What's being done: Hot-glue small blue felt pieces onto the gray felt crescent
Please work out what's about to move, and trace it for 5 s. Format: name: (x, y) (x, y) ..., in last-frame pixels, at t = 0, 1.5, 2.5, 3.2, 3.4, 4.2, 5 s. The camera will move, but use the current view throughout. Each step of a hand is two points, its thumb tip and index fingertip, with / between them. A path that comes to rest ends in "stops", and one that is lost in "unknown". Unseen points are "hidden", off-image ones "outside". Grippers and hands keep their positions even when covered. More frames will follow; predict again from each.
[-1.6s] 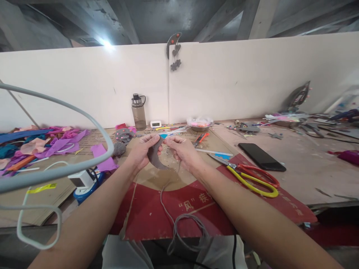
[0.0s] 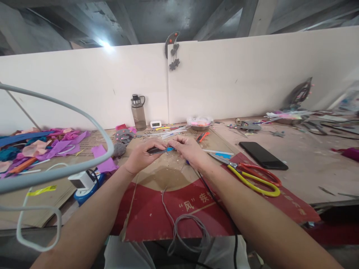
blue hot glue gun: hidden (188, 118) (186, 138) stops
gray string: (164, 203) (164, 192) stops
left hand: (165, 152)/(165, 150) (158, 151)/(160, 149) stops
right hand: (168, 141)/(170, 146) (187, 128)/(188, 123) (189, 146)/(187, 133) (189, 147)/(187, 132) (189, 147)/(188, 132) (190, 146)/(188, 132) (191, 150)/(191, 136)

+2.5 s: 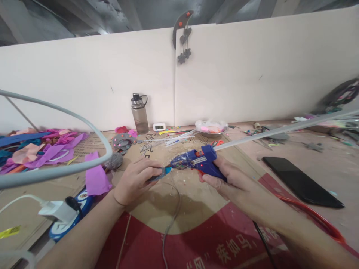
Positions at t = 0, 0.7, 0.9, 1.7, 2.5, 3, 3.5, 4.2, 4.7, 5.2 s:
gray felt crescent with blue tip: (156, 176) (156, 177) (156, 176) (155, 176) (154, 175) (152, 174) (162, 183) (167, 186) (158, 171) (160, 173)
blue hot glue gun: (199, 161) (199, 161) (199, 161) (201, 161) (201, 163) (206, 153) (186, 164) stops
gray string: (167, 226) (167, 226) (167, 226) (167, 226) (167, 226) (167, 226) (167, 226) (168, 234) stops
left hand: (161, 176)/(163, 175) (159, 175)/(162, 174) (159, 176)/(162, 174) (158, 175)/(161, 172) (157, 174)/(161, 171) (157, 172)/(158, 170) (166, 185)/(170, 184) (166, 189)/(174, 190) (168, 170)/(165, 169) (171, 176)/(168, 174)
right hand: (204, 176)/(200, 151) (205, 177)/(200, 151) (205, 177)/(202, 150) (206, 177)/(202, 150) (208, 182)/(205, 155) (204, 160)/(206, 162) (191, 159)/(178, 161) (182, 177)/(188, 186) (178, 171)/(176, 180) (178, 168)/(178, 175)

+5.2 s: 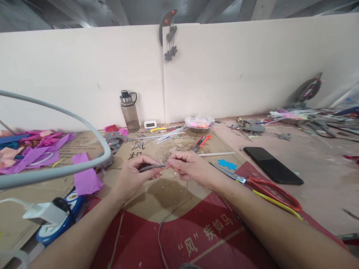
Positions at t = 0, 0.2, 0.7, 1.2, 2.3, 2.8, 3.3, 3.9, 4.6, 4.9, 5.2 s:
gray felt crescent with blue tip: (150, 167) (151, 173) (161, 180) (160, 176) (156, 177) (155, 169) (158, 173) (161, 172) (164, 172) stops
gray string: (160, 226) (160, 226) (167, 227) (167, 226) (168, 226) (169, 225) (168, 226) (168, 229) stops
left hand: (161, 170)/(158, 168) (161, 175)/(161, 172) (157, 181)/(168, 179) (158, 177)/(165, 173) (158, 174)/(164, 165) (160, 169)/(157, 156) (163, 163)/(163, 165) (164, 164)/(166, 167) (166, 161)/(165, 164) (166, 163)/(166, 165) (166, 163)/(167, 167)
right hand: (167, 161)/(168, 168) (168, 162)/(171, 170) (171, 167)/(172, 172) (174, 170)/(168, 173) (173, 176)/(169, 180) (173, 171)/(171, 175) (171, 166)/(169, 167) stops

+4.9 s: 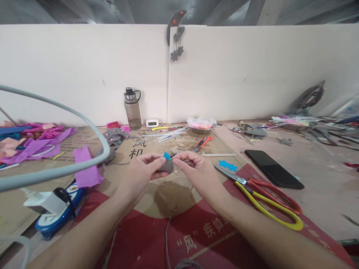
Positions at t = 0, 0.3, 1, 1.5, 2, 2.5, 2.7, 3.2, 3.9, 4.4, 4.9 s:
gray string: (168, 226) (168, 225) (178, 226) (180, 225) (180, 224) (179, 224) (179, 224) (179, 225) (178, 222) stops
left hand: (168, 158)/(168, 161) (168, 158)/(168, 163) (171, 159)/(170, 165) (169, 158)/(168, 162) (169, 161)/(168, 160) (170, 160)/(170, 164) (169, 160)/(168, 165) (166, 163)/(165, 166) (179, 171)/(170, 155) (172, 161)/(167, 151) (163, 156)/(164, 153)
right hand: (174, 159)/(173, 161) (174, 161)/(173, 163) (177, 164)/(172, 165) (173, 171)/(169, 163) (173, 165)/(170, 164) (172, 163)/(171, 166) (171, 165)/(169, 167) (168, 168)/(168, 172) (174, 158)/(173, 162) (176, 159)/(170, 161) (170, 168)/(163, 160)

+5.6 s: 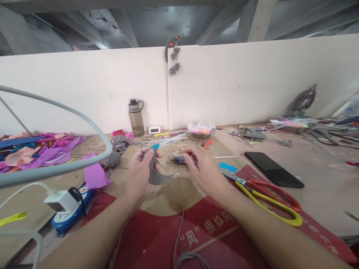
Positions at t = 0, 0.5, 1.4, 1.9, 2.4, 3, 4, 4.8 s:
gray string: (182, 220) (182, 220) (182, 220) (182, 220) (182, 220) (182, 220) (176, 222) (175, 222)
right hand: (186, 154)/(183, 155) (195, 168)/(196, 168) (179, 165)/(176, 158) (179, 166)/(176, 156) (179, 166)/(176, 158) (184, 163)/(187, 164) (156, 158)/(155, 158) (157, 158)/(156, 161)

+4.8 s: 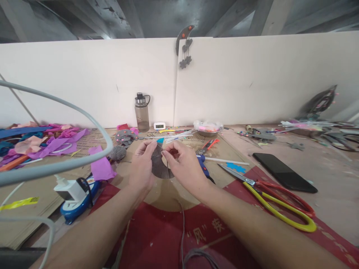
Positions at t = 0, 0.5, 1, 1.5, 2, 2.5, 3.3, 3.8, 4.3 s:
left hand: (158, 142)/(156, 146) (161, 142)/(161, 146) (161, 143)/(161, 147) (160, 143)/(161, 148) (161, 144)/(163, 150) (166, 145)/(167, 146) (165, 145)/(165, 153) (165, 145)/(167, 151) (165, 147)/(164, 156)
right hand: (166, 152)/(165, 155) (171, 147)/(172, 151) (167, 145)/(168, 147) (167, 145)/(167, 147) (167, 145)/(167, 145) (171, 144)/(173, 145) (167, 147)/(168, 147) (169, 146)/(172, 148) (165, 149)/(168, 150)

